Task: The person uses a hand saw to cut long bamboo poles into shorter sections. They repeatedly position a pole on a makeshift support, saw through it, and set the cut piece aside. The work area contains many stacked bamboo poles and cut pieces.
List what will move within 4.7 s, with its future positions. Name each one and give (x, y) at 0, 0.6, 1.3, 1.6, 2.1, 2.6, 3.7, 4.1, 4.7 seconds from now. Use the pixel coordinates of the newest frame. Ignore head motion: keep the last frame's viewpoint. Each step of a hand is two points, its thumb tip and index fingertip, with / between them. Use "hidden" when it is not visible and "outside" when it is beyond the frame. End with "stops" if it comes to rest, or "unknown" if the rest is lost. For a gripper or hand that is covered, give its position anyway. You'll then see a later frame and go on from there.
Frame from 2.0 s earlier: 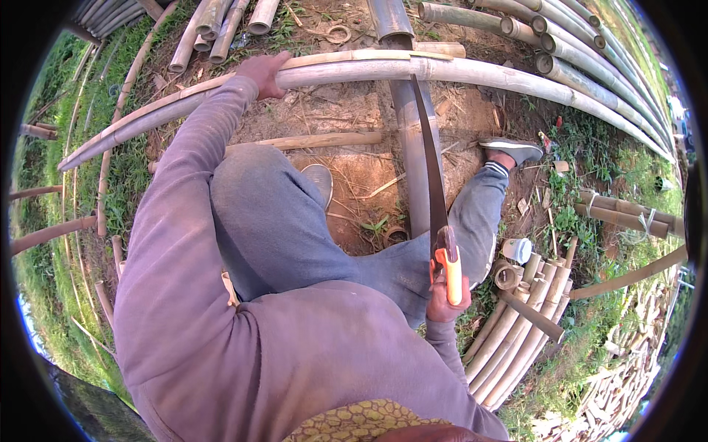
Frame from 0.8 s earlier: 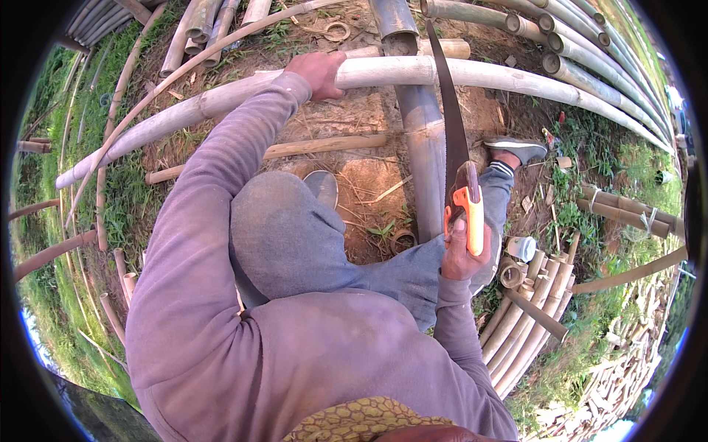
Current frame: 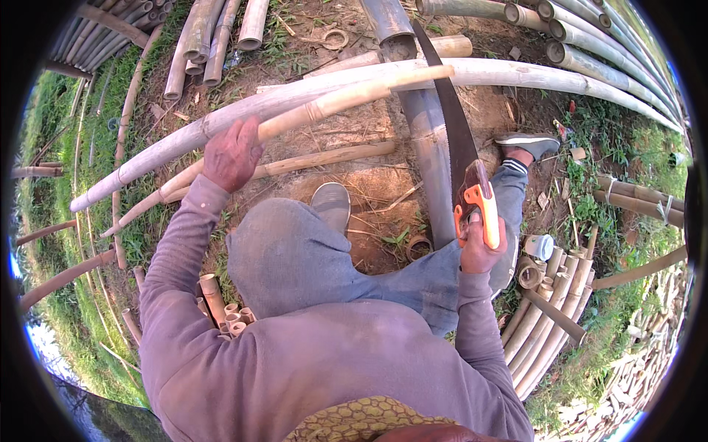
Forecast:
hand saw with orange handle: (461, 138) (451, 138) (445, 135) (444, 136) (443, 140) (446, 157) (447, 170) (427, 74) (399, 81)
long thick pale bamboo pole: (371, 77) (384, 76) (378, 77) (377, 77) (376, 78) (372, 77) (373, 77) (375, 78) (349, 85)
thin bamboo measuring stick: (238, 144) (317, 210) stops
left hand: (259, 142)/(257, 117) (354, 98)/(351, 64) (352, 101)/(352, 71) (352, 100)/(352, 71) (352, 99)/(352, 70) (351, 100)/(351, 69) (352, 100)/(350, 70) (351, 100)/(352, 68) (326, 112)/(321, 81)
right hand: (474, 215)/(477, 215) (463, 217)/(476, 202) (458, 217)/(473, 196) (457, 219)/(472, 199) (456, 217)/(469, 198) (456, 230)/(470, 210) (455, 235)/(469, 213) (446, 135)/(456, 118) (413, 153)/(427, 132)

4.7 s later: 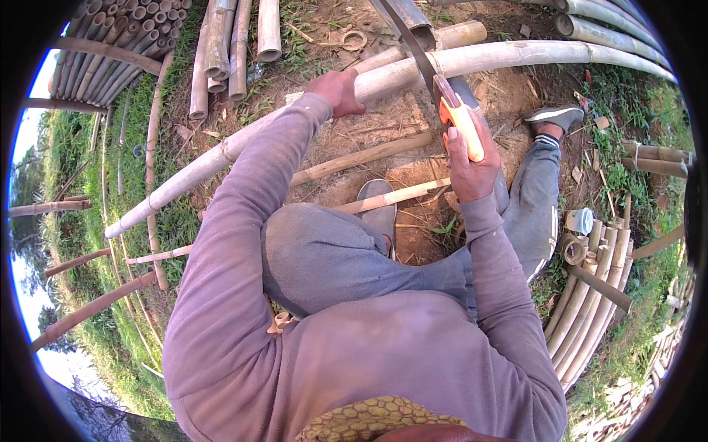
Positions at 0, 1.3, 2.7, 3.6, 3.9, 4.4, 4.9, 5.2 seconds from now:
hand saw with orange handle: (429, 72) (450, 112) (467, 162) (452, 133) (429, 68) (458, 140) (472, 177) (425, 67)
right hand: (454, 139)/(463, 117) (472, 178)/(484, 154) (486, 227)/(498, 202) (471, 188)/(483, 164) (463, 133)/(468, 115) (483, 199)/(489, 176) (495, 245)/(501, 216) (458, 122)/(461, 104)

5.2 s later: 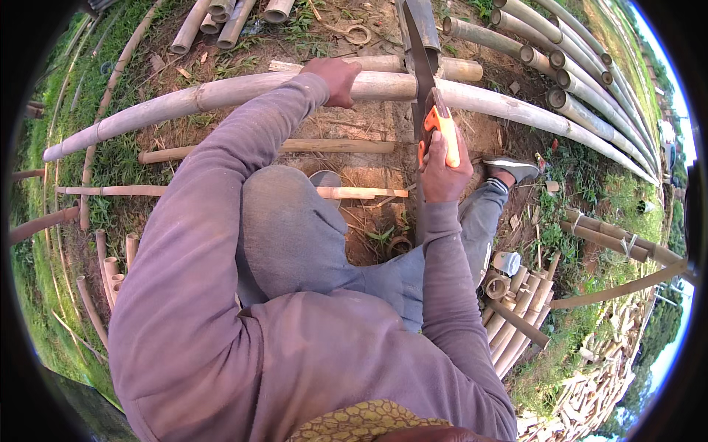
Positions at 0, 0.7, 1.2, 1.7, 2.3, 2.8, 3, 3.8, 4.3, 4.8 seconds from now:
hand saw with orange handle: (426, 85) (426, 167) (425, 121) (425, 82) (424, 99) (426, 82) (428, 180) (425, 100) (425, 152) (427, 190)
right hand: (436, 143)/(443, 129) (436, 234)/(445, 214) (437, 188)/(444, 172) (434, 136)/(441, 122) (437, 160)/(444, 146) (436, 132)/(441, 120) (437, 241)/(446, 221) (437, 157)/(444, 155) (434, 207)/(434, 211) (432, 246)/(431, 249)

